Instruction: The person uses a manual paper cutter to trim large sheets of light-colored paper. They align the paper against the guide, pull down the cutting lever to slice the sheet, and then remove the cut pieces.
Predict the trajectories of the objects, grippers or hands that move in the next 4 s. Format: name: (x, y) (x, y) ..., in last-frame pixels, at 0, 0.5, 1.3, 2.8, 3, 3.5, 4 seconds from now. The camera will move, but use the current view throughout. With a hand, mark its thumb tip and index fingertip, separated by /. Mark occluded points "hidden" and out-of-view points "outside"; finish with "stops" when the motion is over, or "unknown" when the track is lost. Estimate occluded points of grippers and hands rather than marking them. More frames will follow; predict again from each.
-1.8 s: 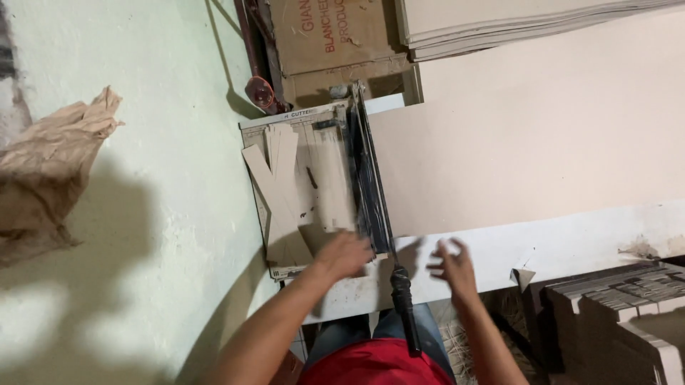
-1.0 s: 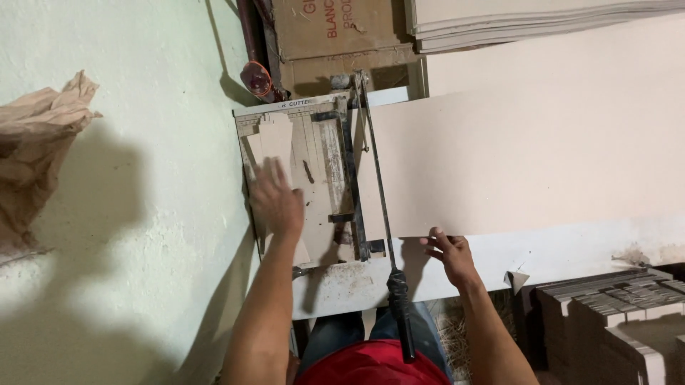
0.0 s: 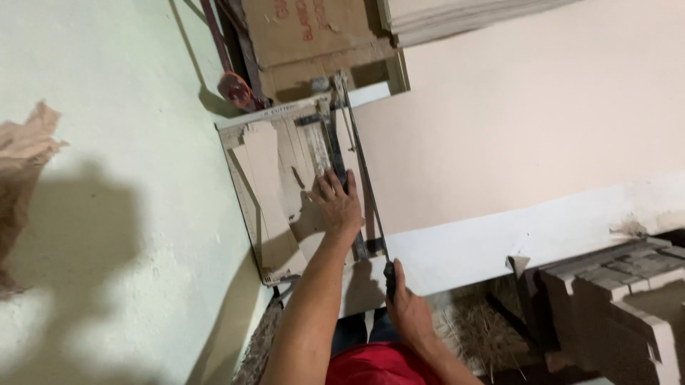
large beige paper sheet: (519, 143) (519, 143) (518, 145) (533, 145) (533, 145) (533, 147) (513, 145)
narrow beige paper strip: hidden (354, 171) (277, 188) (277, 188) hidden hidden hidden
narrow beige paper strip: hidden hidden hidden (349, 193) (286, 193) (275, 186) hidden
left hand: (361, 220)/(347, 167) (365, 216)/(362, 216) (332, 219)/(330, 194) (367, 249)/(367, 255) (317, 258)/(309, 260) (285, 175)/(237, 155) (362, 203)/(341, 155)
right hand: (386, 292)/(397, 259) (400, 293)/(410, 256) (421, 219)/(415, 230) (407, 289)/(409, 253) (425, 257)/(422, 244) (466, 225)/(471, 238) (431, 219)/(424, 229)

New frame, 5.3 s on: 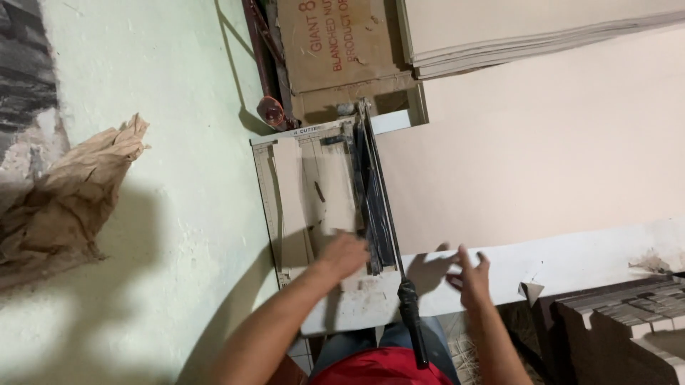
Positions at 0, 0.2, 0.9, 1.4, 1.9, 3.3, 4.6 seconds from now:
paper cutter lever with black handle: (407, 289) (407, 289) (407, 289) (397, 270) (406, 291) stops
narrow beige paper strip: (338, 205) (279, 209) (281, 210) (281, 210) (281, 210) hidden hidden
left hand: (363, 255)/(357, 260) (309, 251)/(313, 249) (381, 236)/(368, 195) (379, 239)/(371, 190) (369, 259)/(372, 260) (379, 238)/(370, 195) (358, 264)/(353, 264)
right hand: (461, 248)/(477, 253) (475, 237)/(474, 246) (432, 248)/(432, 264) (403, 301)/(405, 268) (444, 261)/(438, 267) (423, 266)/(424, 270) (464, 246)/(483, 252)

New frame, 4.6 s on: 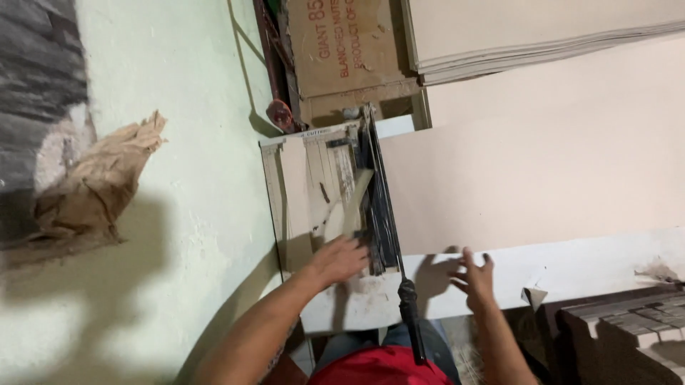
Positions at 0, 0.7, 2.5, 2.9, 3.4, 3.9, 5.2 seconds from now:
large beige paper sheet: (535, 184) (521, 196) (509, 180) (510, 179) (530, 195) (506, 191) (514, 190)
narrow beige paper strip: (354, 209) (293, 206) hidden hidden hidden hidden hidden
narrow beige paper strip: hidden hidden (379, 209) (297, 197) (294, 205) hidden hidden
left hand: (360, 264)/(356, 263) (342, 228)/(349, 222) (390, 265)/(388, 269) (325, 244)/(322, 250) (315, 215)/(282, 188) (377, 226)/(364, 186) (350, 261)/(349, 265)
right hand: (464, 247)/(484, 255) (457, 255)/(451, 263) (420, 244)/(418, 236) (394, 229)/(389, 226) (491, 251)/(493, 262) (451, 247)/(442, 256) (457, 252)/(463, 260)

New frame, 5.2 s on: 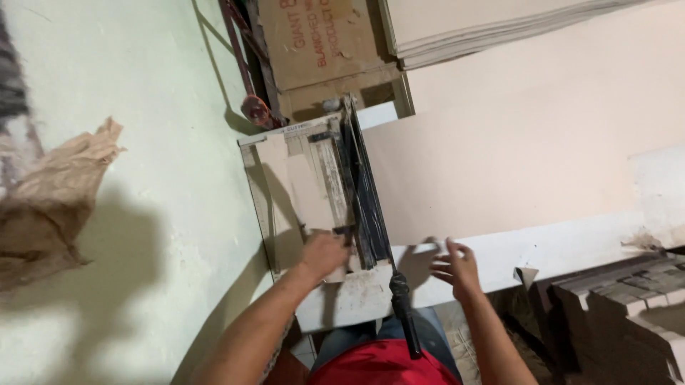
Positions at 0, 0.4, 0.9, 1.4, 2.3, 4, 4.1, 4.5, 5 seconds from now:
large beige paper sheet: (500, 172) (501, 182) (480, 167) (480, 167) (492, 184) (482, 173) (482, 173) (484, 189) (457, 174)
narrow beige paper strip: (312, 209) (283, 205) hidden hidden hidden hidden hidden hidden hidden
narrow beige paper strip: hidden hidden hidden hidden hidden (358, 203) (346, 204) (274, 212) hidden
left hand: (341, 256)/(339, 260) (308, 249)/(302, 240) (373, 235)/(360, 193) (371, 239)/(360, 190) (305, 244)/(310, 243) (361, 235)/(373, 237) (349, 258)/(357, 256) (295, 248)/(304, 243) (343, 227)/(328, 186)
right hand: (447, 239)/(454, 246) (460, 243)/(454, 259) (425, 238)/(423, 251) (396, 296)/(399, 265) (461, 241)/(460, 255) (430, 261)/(422, 265) (445, 243)/(444, 249) (470, 251)/(478, 262) (432, 234)/(436, 241)

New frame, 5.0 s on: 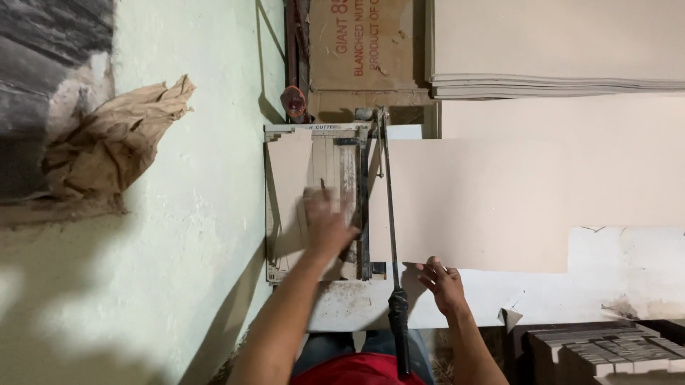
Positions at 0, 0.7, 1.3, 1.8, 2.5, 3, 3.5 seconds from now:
large beige paper sheet: (469, 203) (477, 199) (477, 199) (495, 215) (584, 234) (544, 220) (475, 221)
paper cutter lever with black handle: (398, 298) (388, 279) (398, 297) stops
narrow beige paper strip: hidden hidden (350, 217) (301, 204) (289, 201) hidden hidden
left hand: (353, 230)/(349, 187) (370, 243)/(373, 202) (363, 267)/(360, 253) (322, 278)/(313, 272) (316, 196)/(271, 173) (313, 183)/(282, 152) (306, 236)/(275, 217)
right hand: (433, 255)/(434, 263) (379, 306)/(395, 279) (458, 272)/(449, 275) (527, 277)/(530, 282) (651, 177)/(660, 156) (521, 271)/(524, 283) (434, 277)/(441, 287)

